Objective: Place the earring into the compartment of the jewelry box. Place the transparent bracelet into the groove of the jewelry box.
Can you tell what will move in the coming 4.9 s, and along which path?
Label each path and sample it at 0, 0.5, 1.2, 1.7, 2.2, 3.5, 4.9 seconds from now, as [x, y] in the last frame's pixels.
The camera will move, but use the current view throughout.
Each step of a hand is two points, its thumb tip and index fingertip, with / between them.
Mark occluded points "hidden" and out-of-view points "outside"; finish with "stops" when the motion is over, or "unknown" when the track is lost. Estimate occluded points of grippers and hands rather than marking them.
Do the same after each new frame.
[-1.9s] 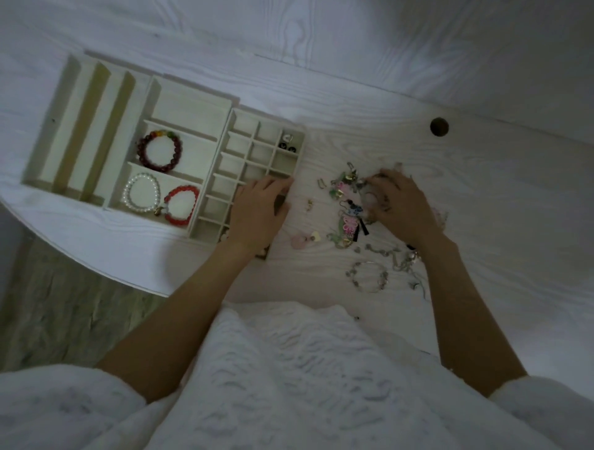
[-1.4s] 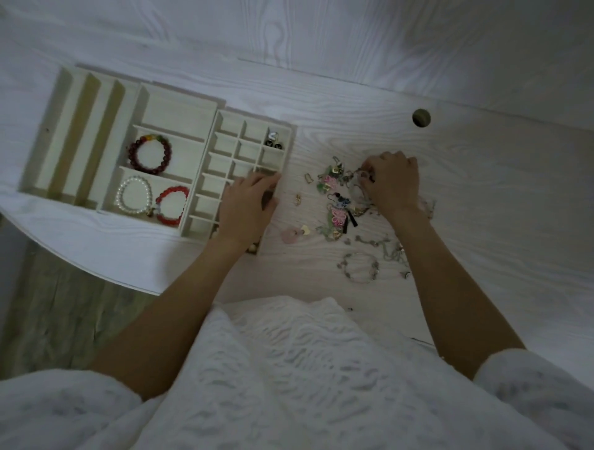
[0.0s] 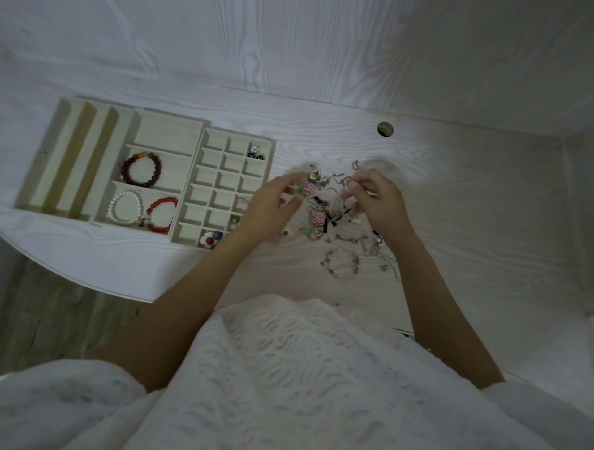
transparent bead bracelet: [354, 199] [314, 197] [320, 199] [318, 203] [324, 196] [237, 194] [175, 176]
left hand: [300, 195]/[302, 171] [304, 223]/[310, 208] [293, 204]/[299, 198] [308, 203]/[321, 181] [312, 221]/[318, 205] [215, 194]/[215, 190] [151, 181]/[162, 174]
right hand: [351, 184]/[348, 186] [322, 176]/[318, 177] [339, 182]/[336, 181] [326, 186]/[322, 185] [335, 175]/[328, 170] [242, 187]/[238, 179] [179, 196]/[191, 197]

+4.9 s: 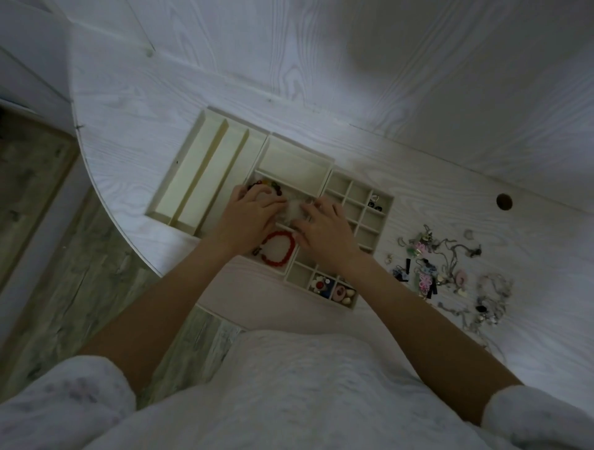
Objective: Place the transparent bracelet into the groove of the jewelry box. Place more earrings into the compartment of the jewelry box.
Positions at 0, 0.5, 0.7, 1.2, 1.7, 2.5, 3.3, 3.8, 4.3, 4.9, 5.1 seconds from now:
small gold earring: hidden hidden hidden [385, 252] [386, 251] [357, 191] stops
left hand: [276, 214]/[282, 206] [306, 244]/[307, 224] [296, 245]/[305, 224] [298, 243]/[303, 225] [300, 240]/[305, 225] [297, 240]/[304, 225] [297, 242]/[305, 225] [298, 242]/[304, 225] [297, 242]/[303, 222] [299, 237]/[305, 219] [299, 236]/[305, 218]
right hand: [297, 234]/[303, 233] [402, 247]/[398, 243] [404, 264]/[404, 257] [397, 258]/[391, 249] [388, 250]/[389, 253] [370, 182]/[365, 178] [369, 194]/[359, 190] [369, 197]/[360, 193] [433, 250]/[436, 233] [400, 245]/[402, 238] [400, 239]/[402, 239]

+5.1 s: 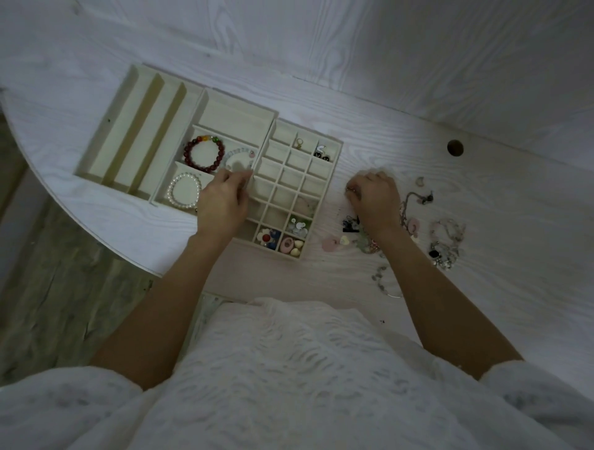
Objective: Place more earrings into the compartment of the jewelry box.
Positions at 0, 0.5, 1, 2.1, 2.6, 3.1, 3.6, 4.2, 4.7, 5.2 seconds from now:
gold hoop earring: [350, 187] [345, 185] [344, 184] [314, 169] stops
gold hoop earring: [420, 182] [420, 182] [420, 182] [420, 182] [420, 182] [420, 182] [416, 180] [377, 171] [317, 170] [316, 170]
right hand: [350, 190]/[352, 190] [353, 185]/[350, 189] [348, 186]/[351, 187] [317, 162]/[321, 166] [319, 165]/[321, 167] [326, 166]/[328, 168] [417, 179]/[418, 178] [373, 169]/[374, 165] [321, 177]/[324, 165] [319, 167]/[324, 163]

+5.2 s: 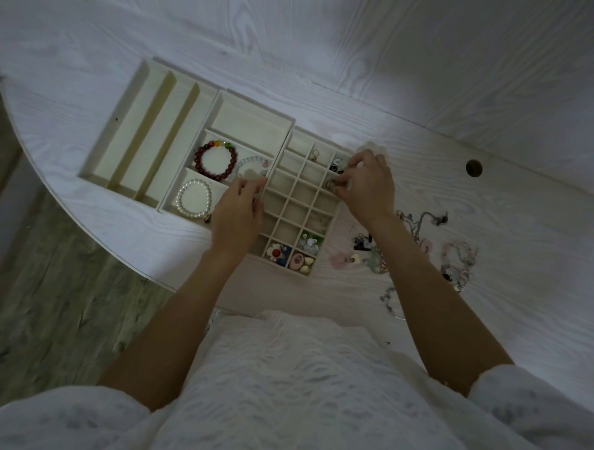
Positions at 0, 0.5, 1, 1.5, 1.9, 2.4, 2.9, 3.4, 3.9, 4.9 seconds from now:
pink patterned earring: [383, 217] [383, 217] [383, 217] [383, 217] [383, 217] [383, 217] [383, 218] [386, 218] [302, 195] [303, 194]
right hand: [334, 181]/[339, 177] [336, 180]/[340, 179] [336, 180]/[341, 179] [339, 179]/[346, 182] [345, 180]/[349, 182] [383, 223]/[383, 215] [376, 221]/[387, 219] [385, 213]/[385, 215] [304, 196]/[302, 189] [300, 188]/[310, 187]

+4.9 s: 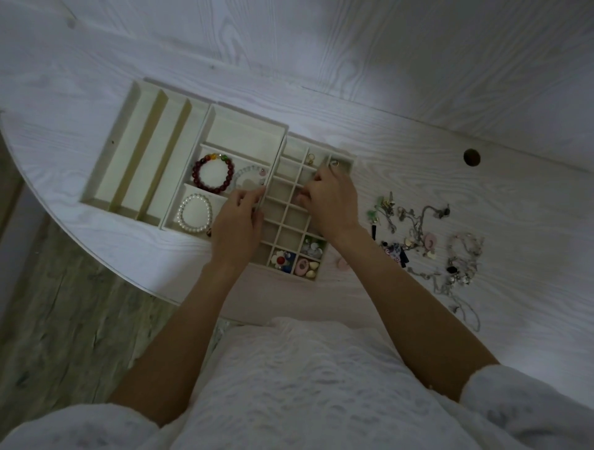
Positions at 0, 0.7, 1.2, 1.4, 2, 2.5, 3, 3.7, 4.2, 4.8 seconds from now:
pink patterned earring: [394, 255] [394, 255] [394, 255] [394, 255] [402, 257] [407, 248] [349, 195] [311, 197] [304, 199] [305, 199]
left hand: [257, 209]/[262, 187] [262, 211]/[268, 187] [305, 212]/[305, 202] [303, 215]/[303, 204] [353, 285]/[366, 266] [360, 254]/[364, 249] [284, 213]/[288, 200] [283, 213]/[293, 197] [282, 215]/[289, 203] [282, 214]/[287, 199]
right hand: [298, 193]/[308, 191] [312, 207]/[310, 203] [417, 250]/[412, 244] [394, 263]/[395, 254] [406, 263]/[406, 253] [418, 245]/[417, 252] [347, 195]/[348, 200] [326, 197]/[322, 196] [312, 197]/[315, 195] [317, 192]/[320, 192]

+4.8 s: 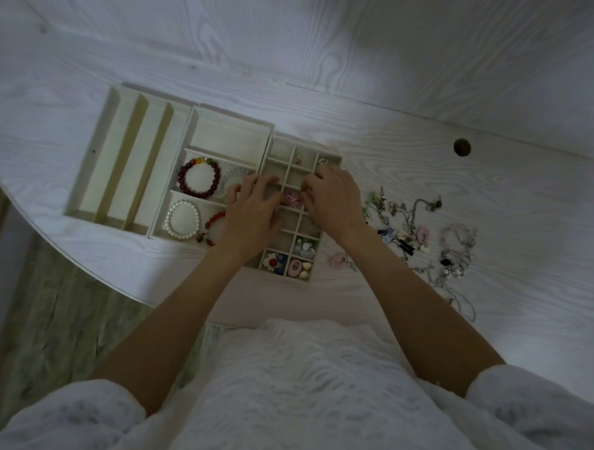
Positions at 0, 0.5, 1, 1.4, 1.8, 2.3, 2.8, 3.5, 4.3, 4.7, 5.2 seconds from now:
pale pink earring with cream heart: [422, 237] [422, 237] [422, 237] [422, 237] [422, 237] [422, 237] [422, 237] [424, 240] [295, 243] [283, 240] [282, 244]
left hand: [272, 216]/[276, 200] [273, 216]/[283, 200] [276, 214]/[281, 203] [276, 214]/[283, 202] [275, 214]/[283, 203] [275, 215]/[281, 205] [275, 217]/[282, 204] [322, 248]/[322, 216] [284, 247]/[287, 239] [267, 243]/[274, 232] [267, 249]/[276, 240]
right hand: [307, 192]/[310, 191] [300, 187]/[302, 188] [305, 187]/[303, 189] [299, 203]/[303, 204] [302, 197]/[306, 196] [298, 187]/[304, 188] [302, 191]/[301, 185] [424, 248]/[432, 240] [290, 244]/[296, 241] [299, 239]/[295, 229] [288, 246]/[292, 243]

